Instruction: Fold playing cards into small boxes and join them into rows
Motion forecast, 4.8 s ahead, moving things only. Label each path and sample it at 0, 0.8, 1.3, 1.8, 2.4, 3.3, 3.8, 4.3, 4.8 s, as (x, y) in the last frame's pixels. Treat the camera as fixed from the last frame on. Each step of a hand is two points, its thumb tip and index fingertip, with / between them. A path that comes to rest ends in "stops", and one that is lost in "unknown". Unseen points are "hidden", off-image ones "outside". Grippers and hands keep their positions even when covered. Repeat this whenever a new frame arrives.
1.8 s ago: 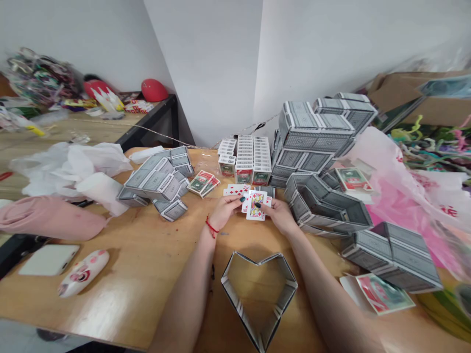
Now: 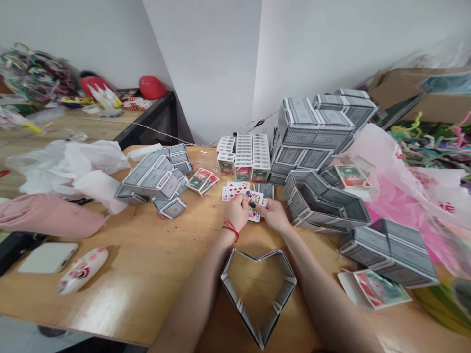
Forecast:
pair of crossed playing cards with a face card on top: (255, 205) (265, 195) (260, 197) (255, 205) (255, 205) (257, 207) (255, 205) (255, 205) (254, 209)
left hand: (247, 197)/(248, 207) (255, 201)/(256, 203) (251, 200)/(249, 208) (247, 198)/(246, 207) (250, 202)/(252, 195) (251, 202)/(254, 197) (249, 203)/(252, 196) (249, 201)/(249, 197) (248, 202)/(250, 202)
right hand: (253, 207)/(254, 208) (265, 196)/(264, 192) (260, 199)/(260, 195) (263, 198)/(263, 194) (261, 200)/(260, 193) (266, 197)/(267, 198) (262, 198)/(261, 195) (262, 199)/(262, 196) (260, 202)/(259, 203)

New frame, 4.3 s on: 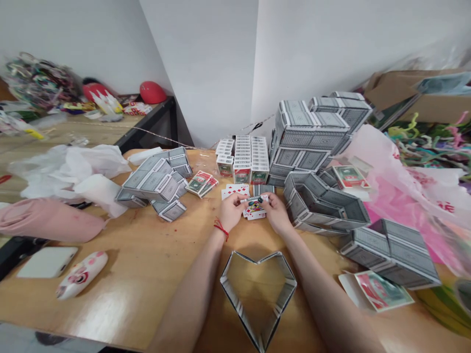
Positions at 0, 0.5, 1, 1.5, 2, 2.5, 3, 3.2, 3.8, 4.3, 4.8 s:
right hand: (261, 201)/(261, 198) (259, 204)/(258, 204) (259, 204)/(258, 205) (259, 205)/(258, 206) (260, 203)/(259, 204) (260, 204)/(259, 205) (260, 204)/(260, 204) (260, 204)/(260, 204) (256, 205)/(257, 206) (255, 207)/(255, 210) (255, 210)/(252, 207)

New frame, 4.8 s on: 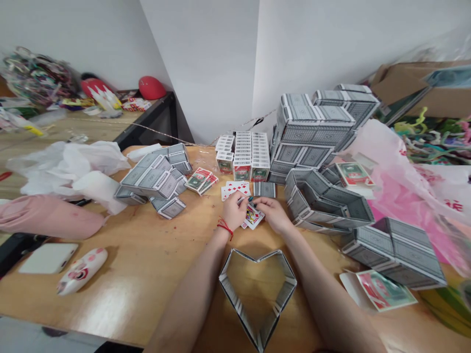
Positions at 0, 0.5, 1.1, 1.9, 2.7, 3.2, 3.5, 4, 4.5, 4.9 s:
pair of crossed playing cards with a face card on top: (252, 213) (249, 212) (248, 207) (257, 207) (256, 210) (257, 208) (256, 207) (254, 207) (254, 209) (256, 197)
left hand: (246, 200)/(246, 204) (244, 198)/(243, 202) (241, 195)/(240, 200) (250, 202)/(251, 200) (252, 203)/(253, 203) (249, 203)/(252, 203) (248, 200)/(249, 201) (250, 199)/(249, 199) (252, 199)/(245, 207) (249, 199)/(247, 194)
right hand: (255, 208)/(252, 205) (256, 209)/(250, 205) (258, 206)/(253, 204) (263, 199)/(261, 200) (260, 200)/(260, 201) (263, 198)/(263, 199) (262, 198)/(263, 199) (259, 200)/(259, 200) (258, 200)/(258, 204) (264, 196)/(263, 197)

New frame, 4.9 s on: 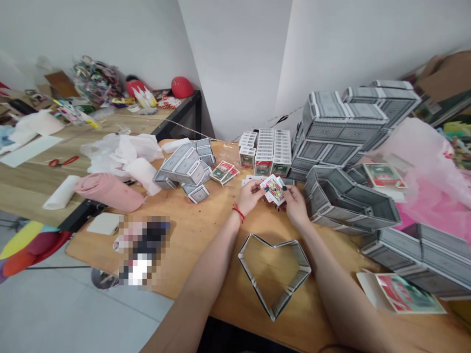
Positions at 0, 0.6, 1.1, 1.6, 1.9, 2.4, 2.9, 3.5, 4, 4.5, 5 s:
right hand: (282, 190)/(281, 191) (279, 192)/(278, 185) (278, 193)/(277, 195) (282, 190)/(278, 192) (282, 190)/(279, 191) (280, 190)/(278, 193) (281, 191)/(278, 195) (276, 197)/(271, 195) (284, 194)/(277, 189) (278, 200)/(270, 193) (279, 199)/(270, 192)

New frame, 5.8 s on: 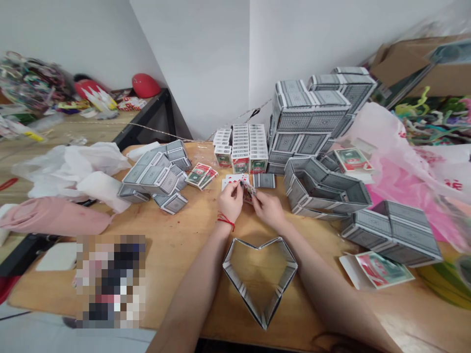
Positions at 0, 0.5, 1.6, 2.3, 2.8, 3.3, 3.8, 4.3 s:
pair of crossed playing cards with a face card on top: (248, 192) (249, 192) (258, 189) (256, 188) (253, 188) (255, 187) (255, 189) (253, 191)
left hand: (240, 187)/(243, 184) (244, 189)/(245, 184) (248, 192)/(250, 188) (248, 192)/(250, 189) (245, 191)/(247, 187) (246, 192)/(248, 193) (244, 184)/(249, 181) (246, 187)/(246, 190)
right hand: (253, 198)/(254, 204) (254, 198)/(255, 206) (262, 192)/(261, 198) (263, 193)/(259, 195) (256, 196)/(257, 200) (254, 197)/(257, 207) (257, 191)/(262, 203) (254, 193)/(260, 203)

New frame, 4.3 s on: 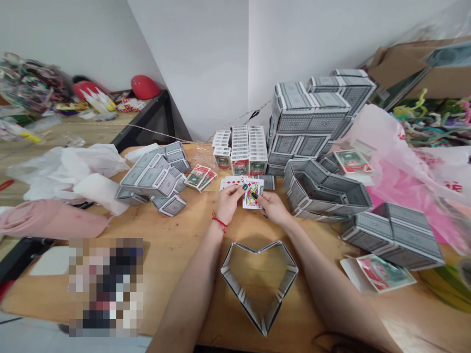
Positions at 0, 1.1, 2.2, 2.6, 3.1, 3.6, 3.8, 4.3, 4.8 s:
right hand: (254, 195)/(260, 205) (254, 199)/(256, 212) (265, 187)/(261, 186) (263, 193)/(262, 177) (262, 191)/(259, 186) (255, 197)/(251, 196) (255, 198)/(250, 196) (258, 194)/(254, 190) (263, 195)/(255, 194)

